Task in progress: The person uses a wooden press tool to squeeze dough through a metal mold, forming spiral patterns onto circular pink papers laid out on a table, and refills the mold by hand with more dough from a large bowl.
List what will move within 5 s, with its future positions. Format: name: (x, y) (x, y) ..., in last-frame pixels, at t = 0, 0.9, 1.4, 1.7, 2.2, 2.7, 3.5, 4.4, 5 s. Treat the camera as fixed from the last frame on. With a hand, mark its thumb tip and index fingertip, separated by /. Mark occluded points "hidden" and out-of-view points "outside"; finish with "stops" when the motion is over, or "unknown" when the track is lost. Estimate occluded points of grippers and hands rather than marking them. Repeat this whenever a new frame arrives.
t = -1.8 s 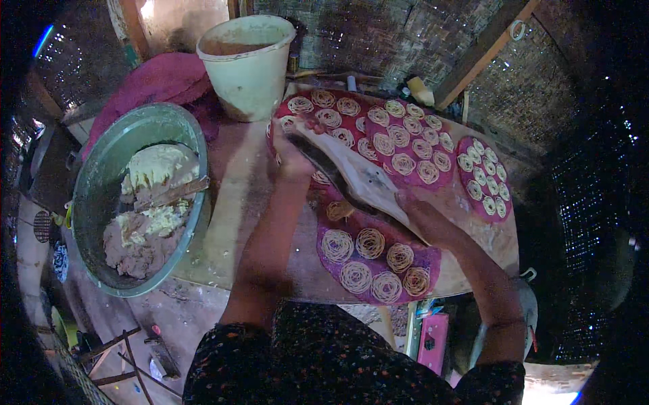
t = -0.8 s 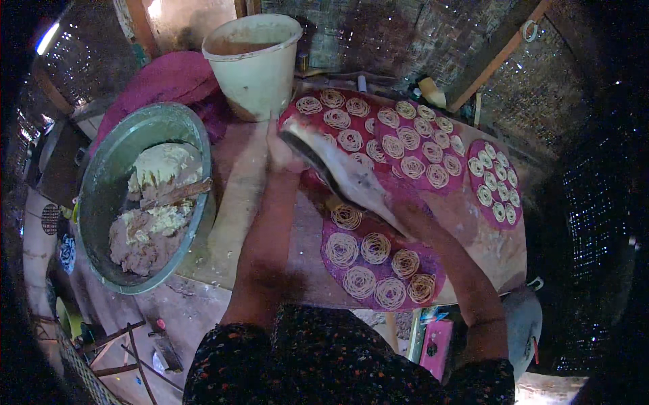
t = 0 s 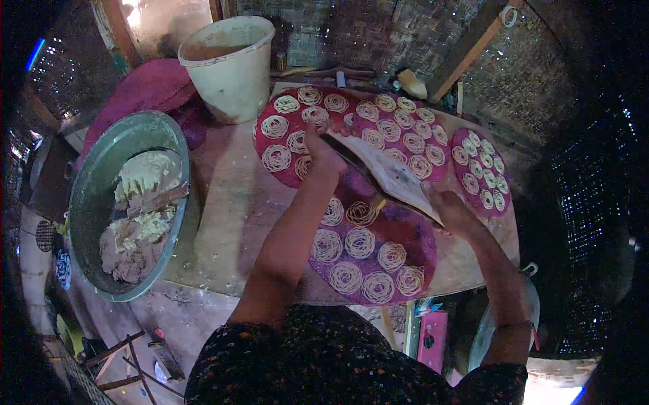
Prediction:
wooden press plunger: (390, 176) (378, 179) (412, 193) (425, 196) (415, 208) (408, 211) (412, 199) (244, 307) (244, 310)
brass mold with dark handles: (379, 195) (361, 187) (398, 211) (412, 216) (402, 225) (396, 228) hidden (226, 287) (225, 289)
left hand: (307, 121)/(330, 125) (300, 111)/(317, 124) (349, 131)/(358, 141) (365, 132)/(369, 144) (359, 144)/(365, 154) (354, 147)/(355, 160) (333, 136)/(340, 153) (127, 327)/(190, 352) (141, 323)/(189, 350)
right hand: (426, 188)/(430, 218) (407, 224)/(407, 196) (441, 232)/(443, 206) (456, 234)/(456, 211) (446, 237)/(445, 221) (447, 223)/(417, 227) (421, 232)/(400, 235) (402, 245)/(400, 232) (412, 230)/(413, 225)

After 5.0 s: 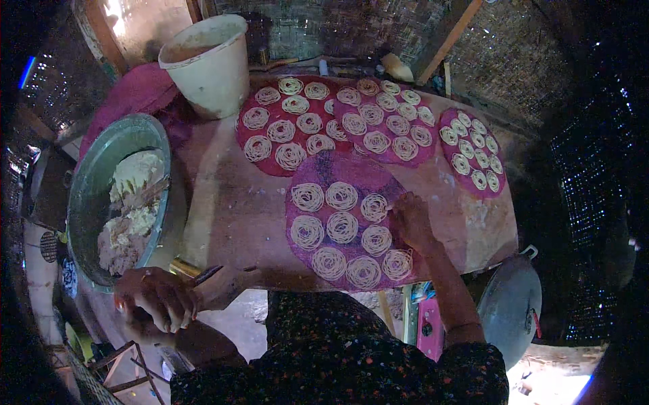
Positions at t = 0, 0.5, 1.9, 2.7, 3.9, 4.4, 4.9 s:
wooden press plunger: (208, 292) (214, 293) (187, 307) (153, 275) (102, 130) (50, 198) (49, 183)
brass mold with dark handles: (191, 271) (194, 275) (168, 286) (156, 301) (52, 215) (23, 191) (39, 196)
wooden spatula: (146, 194) (146, 194) (146, 194) (146, 194) (146, 194) (130, 201) (143, 178)
left hand: (116, 300)/(161, 330) (142, 332)/(175, 345) (146, 333)/(184, 329) (177, 299)/(191, 258) (58, 220)/(60, 209) (29, 176)/(28, 174) (47, 174)/(34, 171)
right hand: (396, 212)/(397, 208) (383, 228)/(380, 220) (312, 190)/(304, 174) (206, 302)/(211, 263) (156, 27)/(159, 24) (154, 196)/(158, 184) (168, 174)/(169, 168)

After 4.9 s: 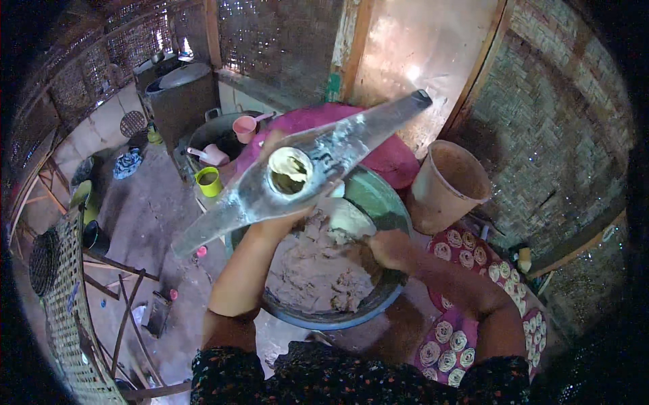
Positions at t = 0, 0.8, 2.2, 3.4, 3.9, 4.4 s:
wooden press plunger: (333, 190) (242, 130) (209, 203) (244, 180) (407, 297) (543, 342)
brass mold with dark handles: (290, 174) (335, 143) (312, 157) (261, 103) (385, 193) (488, 355)
wooden spatula: (355, 238) (416, 259) (424, 230) (338, 240) (352, 256) (352, 256)
left hand: (331, 175)/(312, 146) (334, 152)/(337, 120) (322, 162)/(317, 137) (275, 113)/(265, 91) (396, 188)/(404, 193) (508, 362)/(514, 355)
right hand: (379, 254)/(378, 248) (467, 275)/(455, 255) (472, 266)/(465, 225) (383, 268)/(372, 248) (433, 282)/(390, 278) (517, 376)/(548, 343)

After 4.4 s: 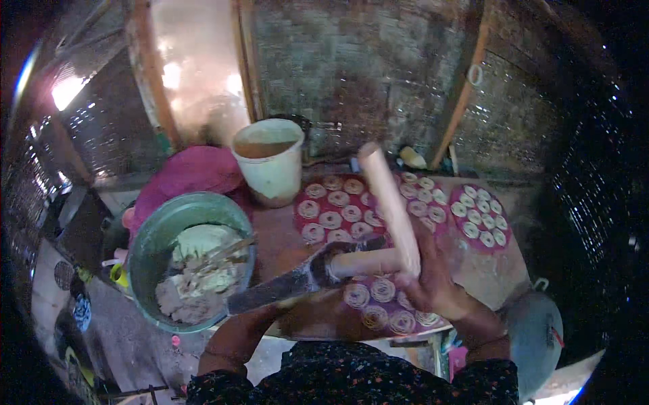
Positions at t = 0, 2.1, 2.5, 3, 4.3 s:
wooden press plunger: (396, 223) (461, 256) (455, 260) (450, 246) (437, 240)
brass mold with dark handles: (314, 273) (446, 267) (443, 271) (436, 257) (426, 251)
left hand: (356, 268)/(367, 256) (419, 202)/(436, 207) (416, 211)/(431, 218) (407, 197)/(422, 205) (397, 194)/(406, 202)
right hand: (394, 275)/(409, 218) (482, 272)/(473, 298) (473, 275)/(467, 297) (472, 258)/(460, 279) (454, 251)/(452, 271)

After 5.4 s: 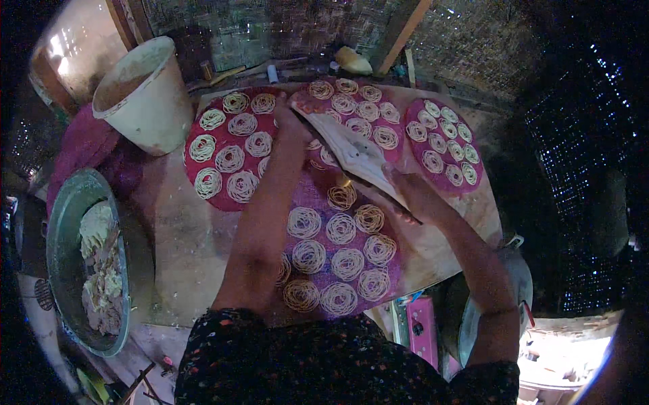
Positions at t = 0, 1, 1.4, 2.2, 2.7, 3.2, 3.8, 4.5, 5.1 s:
wooden press plunger: (357, 156) (358, 186) (367, 201) (350, 209) (317, 188) (155, 292) (166, 290) (168, 281) (171, 278)
brass mold with dark handles: (344, 174) (343, 205) (353, 221) (336, 228) hidden hidden (140, 306) (152, 293) (149, 285)
left hand: (280, 91)/(295, 100) (274, 116)/(289, 129) (298, 137)/(304, 154) (280, 139)/(284, 154) (202, 140)/(218, 147) (43, 297)/(100, 312) (62, 283)/(117, 300) (73, 255)/(111, 263) (77, 223)/(104, 237)
right hand: (389, 171)/(393, 199) (392, 193)/(391, 225) (402, 210)/(404, 242) (411, 232)/(381, 227) (336, 252)/(333, 252) (359, 222)/(357, 210) (363, 209)/(359, 199) (354, 253)/(350, 249) outside

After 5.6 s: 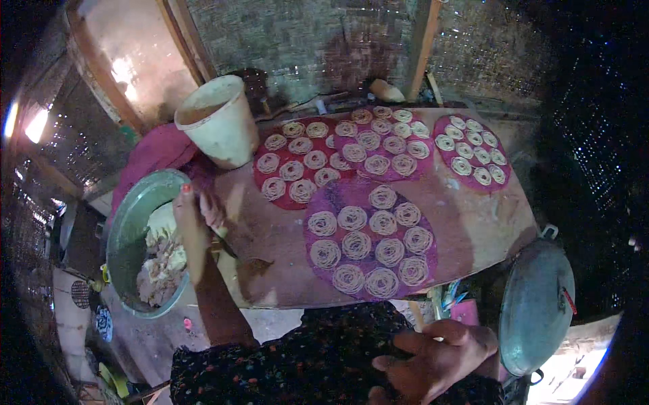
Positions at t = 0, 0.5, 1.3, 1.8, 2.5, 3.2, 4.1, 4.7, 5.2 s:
wooden press plunger: (235, 241) (220, 252) (116, 289) (114, 244) (119, 201) (97, 221) (69, 220) (60, 263) (76, 257)
brass mold with dark handles: (219, 244) (200, 262) (144, 293) (74, 201) (89, 242) (81, 242) (52, 214) (65, 210) (94, 218)
wooden spatula: (165, 246) (165, 246) (165, 246) (165, 246) (165, 246) (160, 223) (116, 240) (59, 213) (71, 221)
left hand: (179, 183)/(200, 201) (147, 229)/(186, 228) (74, 242)/(89, 228) (116, 258)/(123, 243) (92, 245)/(93, 237) (92, 233)/(91, 228) (65, 216)/(61, 206) (74, 197)/(72, 185) (101, 212)/(95, 201)
right hand: (378, 384)/(373, 394) outside (131, 271)/(145, 258) (65, 264)/(52, 252) (153, 147)/(145, 154) (180, 209)/(178, 205) (132, 228)/(136, 222) (92, 210)/(78, 198) (111, 220)/(94, 206)

